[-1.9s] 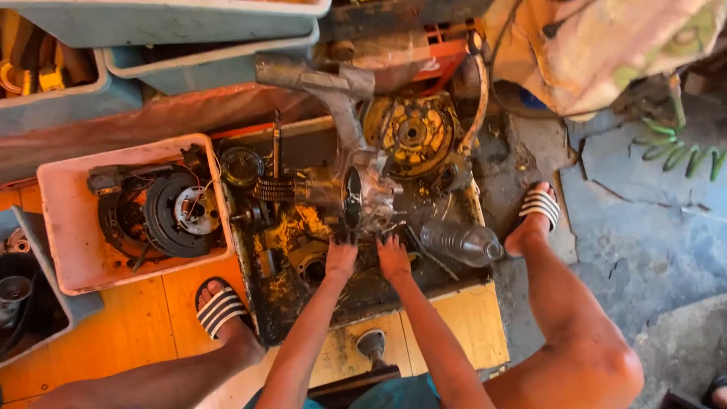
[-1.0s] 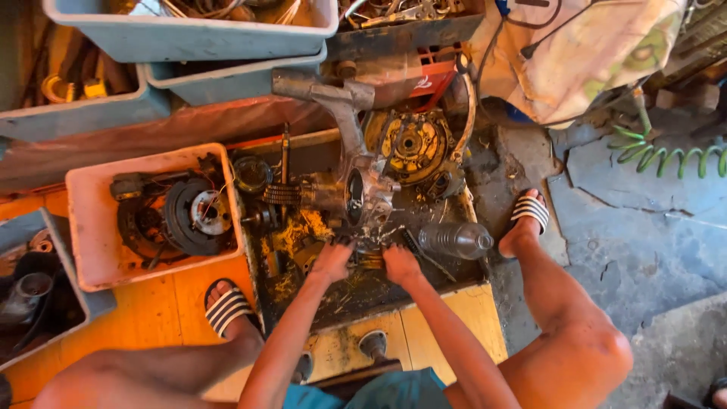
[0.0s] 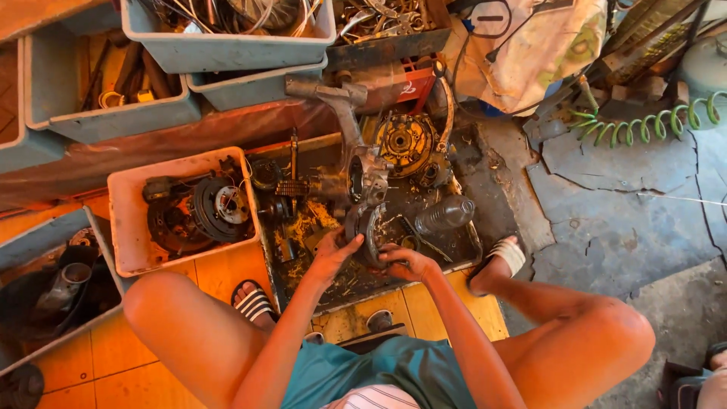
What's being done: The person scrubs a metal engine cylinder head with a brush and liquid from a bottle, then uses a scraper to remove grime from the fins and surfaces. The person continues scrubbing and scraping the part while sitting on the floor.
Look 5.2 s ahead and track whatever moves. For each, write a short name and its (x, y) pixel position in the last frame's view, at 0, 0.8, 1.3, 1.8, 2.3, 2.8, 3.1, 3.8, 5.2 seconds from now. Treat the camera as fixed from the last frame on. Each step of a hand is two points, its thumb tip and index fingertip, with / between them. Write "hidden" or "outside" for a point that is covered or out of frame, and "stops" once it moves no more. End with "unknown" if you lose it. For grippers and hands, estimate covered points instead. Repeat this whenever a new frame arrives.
dark round metal engine part (crankshaft): (363, 235) (357, 240) (351, 245) (372, 244) (385, 243) stops
left hand: (367, 232)/(364, 226) (350, 227)/(350, 234) (346, 242)/(338, 249) (380, 240)/(351, 258) (399, 244)/(373, 252) (400, 243)/(376, 253) (399, 246)/(377, 255) (396, 248)/(371, 256) (403, 251)/(378, 261)
right hand: (387, 268)/(380, 257) (407, 234)/(369, 247) (416, 268)/(419, 272) (432, 265)/(446, 243) (442, 255)/(446, 240) (440, 255)/(445, 241) (439, 245)/(443, 239) (433, 230)/(439, 230) (427, 231)/(431, 230)

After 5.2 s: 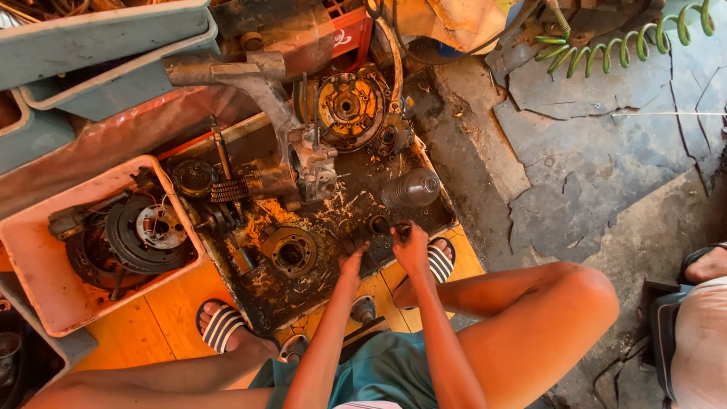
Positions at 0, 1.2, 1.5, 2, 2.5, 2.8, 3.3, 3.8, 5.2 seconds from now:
dark round metal engine part (crankshaft): (353, 241) (347, 242) (331, 244) (271, 241) (261, 245) stops
yellow-handled wire brush: (404, 228) (412, 225) (397, 227) (341, 243) (320, 237) (321, 242) (317, 240) (318, 228) (316, 255)
left hand: (372, 244)/(349, 255) (341, 239)/(339, 254) (320, 240)/(320, 247) (256, 236)/(258, 233) (247, 241)/(248, 242) (247, 239)/(252, 244) (249, 240)/(254, 244) (255, 245)/(259, 252) (240, 249)/(252, 249)
right hand: (393, 226)/(397, 223) (412, 226)/(417, 225) (420, 231)/(422, 225) (365, 254)/(370, 238) (350, 252)/(341, 238) (341, 251)/(333, 232) (337, 251)/(328, 241) (339, 243)/(329, 232) (336, 265)/(325, 255)

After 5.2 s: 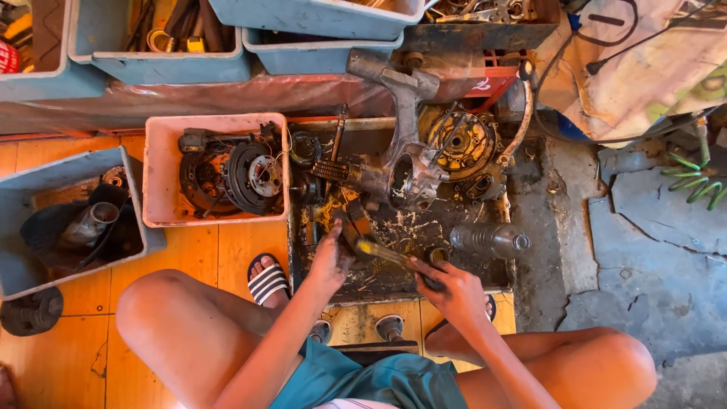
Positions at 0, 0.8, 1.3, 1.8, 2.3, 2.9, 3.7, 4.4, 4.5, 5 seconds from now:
dark round metal engine part (crankshaft): (353, 231) (362, 234) (363, 239) (361, 237) (360, 238) (353, 233) (367, 241) (369, 247) stops
yellow-handled wire brush: (403, 261) (398, 262) (400, 268) (404, 264) (404, 257) (400, 253) (411, 255) stops
left hand: (339, 226)/(342, 231) (334, 225)/(346, 227) (315, 227)/(350, 236) (313, 229)/(354, 234) (316, 228)/(359, 233) (314, 226)/(331, 234) (359, 231)/(358, 229) (356, 237)/(362, 232) stops
right hand: (419, 278)/(412, 264) (410, 279)/(409, 273) (415, 284)/(412, 272) (420, 282)/(418, 271) (414, 277)/(422, 269) (414, 272)/(414, 266) (423, 271)/(423, 259) (428, 274)/(423, 261) (432, 273)/(429, 258) (430, 273)/(424, 263)

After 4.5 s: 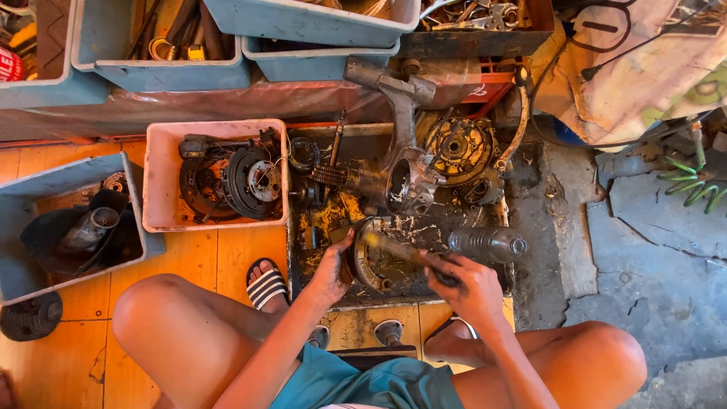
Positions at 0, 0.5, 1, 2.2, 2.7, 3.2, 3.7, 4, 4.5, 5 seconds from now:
left hand: (356, 235)/(362, 230) (356, 237)/(362, 232) (355, 233)/(361, 227) (361, 236)/(364, 232) (360, 233)/(362, 229) (352, 232)/(353, 227) (362, 222)/(348, 230) (357, 219)/(359, 226) (362, 221)/(361, 224) (366, 213)/(347, 227)

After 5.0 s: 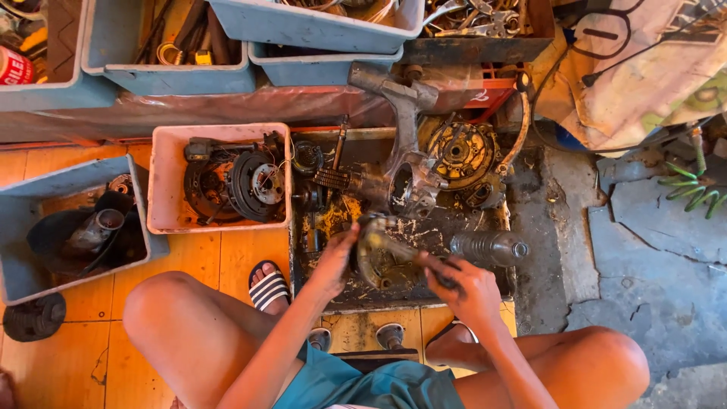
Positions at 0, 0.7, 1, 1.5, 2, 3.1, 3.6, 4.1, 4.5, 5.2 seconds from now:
yellow-handled wire brush: (417, 257) (411, 264) (410, 266) (433, 258) (428, 271) (432, 259) (423, 261) (421, 279) (423, 279) (423, 273)
left hand: (369, 216)/(350, 230) (363, 214)/(353, 230) (366, 217)/(349, 237) (376, 220)/(353, 241) (388, 216)/(367, 233) (380, 216)/(366, 237) (373, 214)/(358, 231) (374, 214)/(366, 228) (364, 222)/(360, 236) (366, 219)/(363, 232)
right hand: (430, 272)/(425, 266) (422, 277)/(419, 267) (418, 278)/(421, 275) (432, 268)/(420, 266) (432, 277)/(409, 272) (436, 272)/(422, 256) (428, 271)/(414, 259) (425, 287)/(407, 285) (427, 283)/(411, 281) (425, 278)/(408, 272)

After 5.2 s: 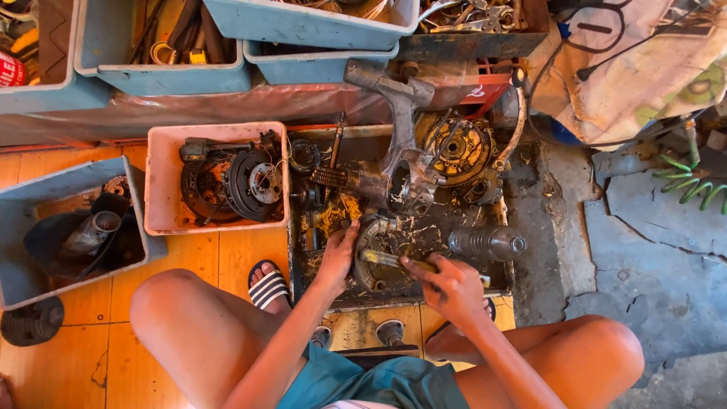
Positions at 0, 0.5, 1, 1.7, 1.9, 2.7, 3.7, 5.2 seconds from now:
dark round metal engine part (crankshaft): (370, 251) (378, 253) (368, 239) (364, 232) (359, 233) (354, 237) (369, 242) (360, 244)
yellow-handled wire brush: (421, 268) (430, 253) (432, 253) (427, 253) (426, 257) (426, 270) (418, 261) (424, 270)
left hand: (364, 216)/(361, 229) (363, 221)/(356, 237) (359, 220)/(354, 227) (356, 213)/(348, 220) (347, 217)/(355, 221) (342, 211)/(340, 226) (360, 224)/(365, 230) (350, 220)/(354, 234)
right hand: (424, 274)/(407, 268) (429, 262)/(419, 255) (430, 258)/(423, 246) (428, 263)/(417, 248) (427, 266)/(416, 258) (430, 274)/(407, 271) (422, 269)/(410, 258) (431, 278)/(420, 278)

